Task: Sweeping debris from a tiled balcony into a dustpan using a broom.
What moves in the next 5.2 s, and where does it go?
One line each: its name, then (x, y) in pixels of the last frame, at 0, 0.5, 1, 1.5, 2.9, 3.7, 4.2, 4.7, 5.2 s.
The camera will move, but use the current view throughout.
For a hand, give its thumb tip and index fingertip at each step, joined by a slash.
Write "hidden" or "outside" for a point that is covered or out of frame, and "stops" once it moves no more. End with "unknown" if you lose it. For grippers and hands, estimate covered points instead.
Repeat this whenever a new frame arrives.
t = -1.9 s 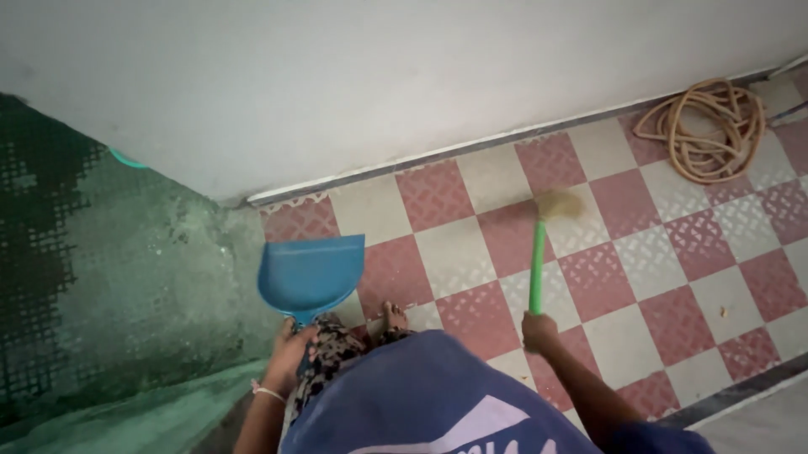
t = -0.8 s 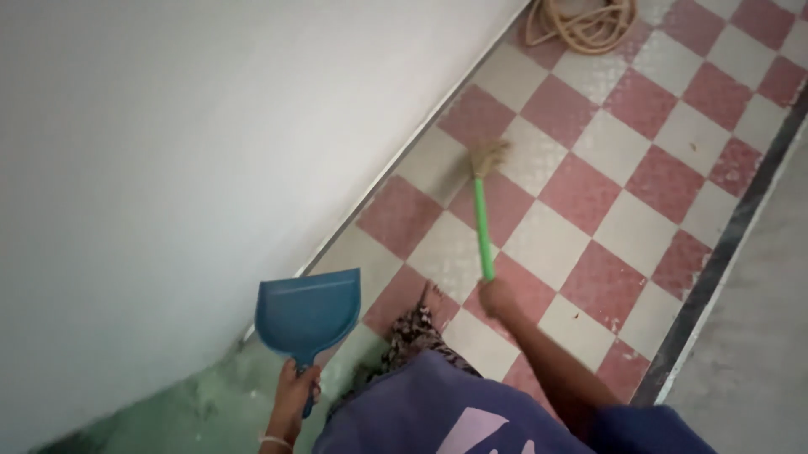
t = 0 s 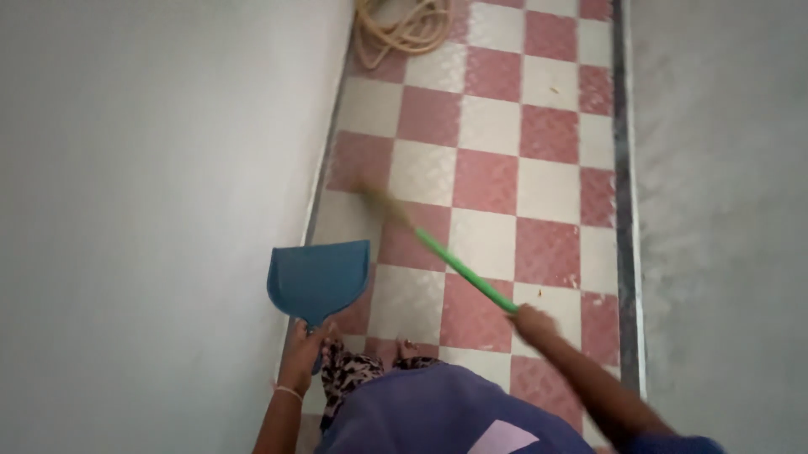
blue plastic dustpan: (318, 285) (352, 248) (359, 263) (357, 233) (409, 256) (409, 252) (433, 251) (398, 261) (386, 294)
grass broom with green handle: (436, 247) (502, 300) outside (438, 311) outside (477, 318) (486, 316) (534, 286) (513, 192)
left hand: (328, 324)/(323, 323) (321, 281)/(320, 280) (319, 272)/(318, 265) (312, 241)/(313, 235) (366, 265)/(364, 259) (373, 274)/(369, 267) (408, 284)/(402, 279) (395, 302)/(390, 303) (405, 342)/(396, 343)
right hand: (505, 315)/(520, 315) (501, 427)/(513, 433) outside (366, 363)/(362, 365) outside (431, 436)/(434, 427) (472, 359)/(470, 354) (541, 372)/(537, 378) (527, 279)/(537, 281)

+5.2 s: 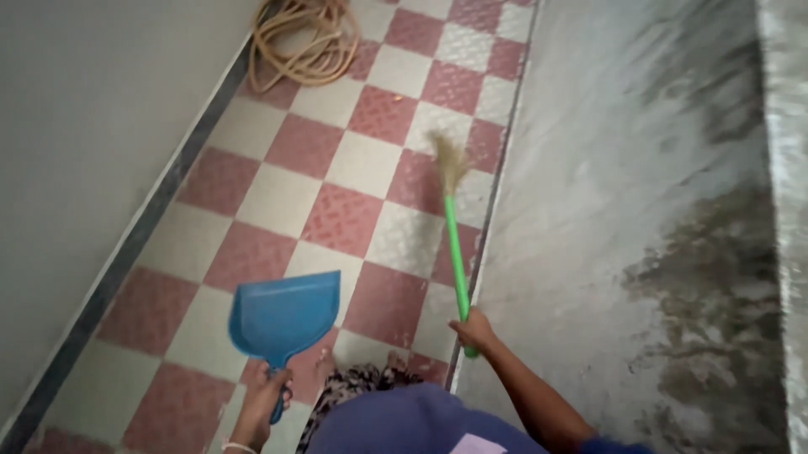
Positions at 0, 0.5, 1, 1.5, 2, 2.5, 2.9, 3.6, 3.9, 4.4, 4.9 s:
blue plastic dustpan: (284, 319) (260, 363) (263, 378) (270, 347) (246, 361) (271, 345) (274, 347) (242, 365) (238, 349) (225, 312) (250, 260)
grass broom with green handle: (453, 236) (386, 369) (422, 230) (401, 308) (401, 218) (389, 273) (449, 168) (331, 355) (400, 239) (338, 263) (419, 222)
left hand: (292, 374)/(283, 373) (284, 410)/(274, 415) (292, 425)/(282, 432) (293, 393)/(286, 396) (279, 403)/(271, 408) (300, 386)/(296, 390) (309, 387)/(303, 390) (277, 403)/(271, 407) (260, 391)/(252, 394) (238, 357)/(230, 361) (249, 305)/(241, 306)
right hand: (453, 328)/(465, 331) (477, 352)/(485, 345) (481, 297)/(490, 297) (485, 315)/(494, 311) (470, 298)/(482, 294) (481, 291)/(480, 288) (472, 249)/(485, 250) (404, 306)/(408, 298) (458, 283)/(471, 292) (407, 313)/(420, 310) (432, 287)/(439, 309)

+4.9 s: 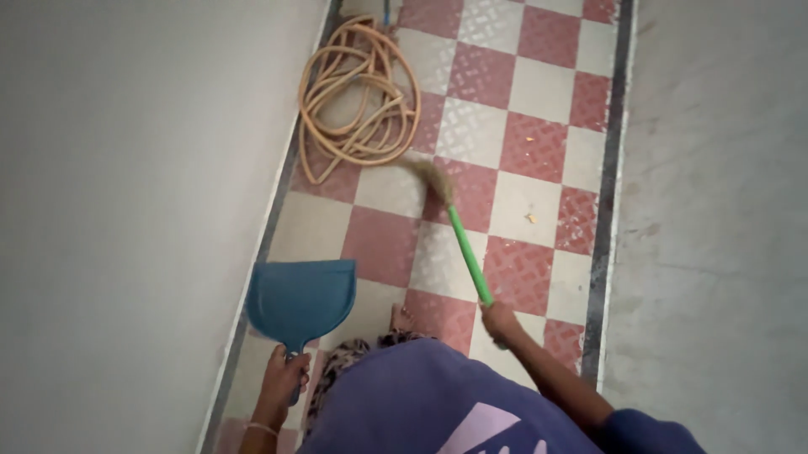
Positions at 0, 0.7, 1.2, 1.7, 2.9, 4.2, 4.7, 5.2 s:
blue plastic dustpan: (300, 304) (334, 218) (366, 207) (335, 192) (366, 195) (400, 199) (392, 196) (380, 202)
grass broom with green handle: (460, 233) (520, 276) outside (427, 289) (460, 319) (454, 375) (460, 250) (518, 293)
left hand: (308, 353)/(300, 353) (310, 259)/(301, 252) (320, 227)/(315, 220) (290, 212)/(289, 206) (321, 210)/(318, 205) (361, 223)/(355, 216) (358, 225)/(352, 216) (365, 239)/(357, 236)
right hand: (480, 303)/(488, 324) (532, 339)/(546, 350) outside (365, 326)/(360, 338) (369, 424)/(362, 430) outside (425, 308)/(427, 314) (486, 358)/(487, 368)

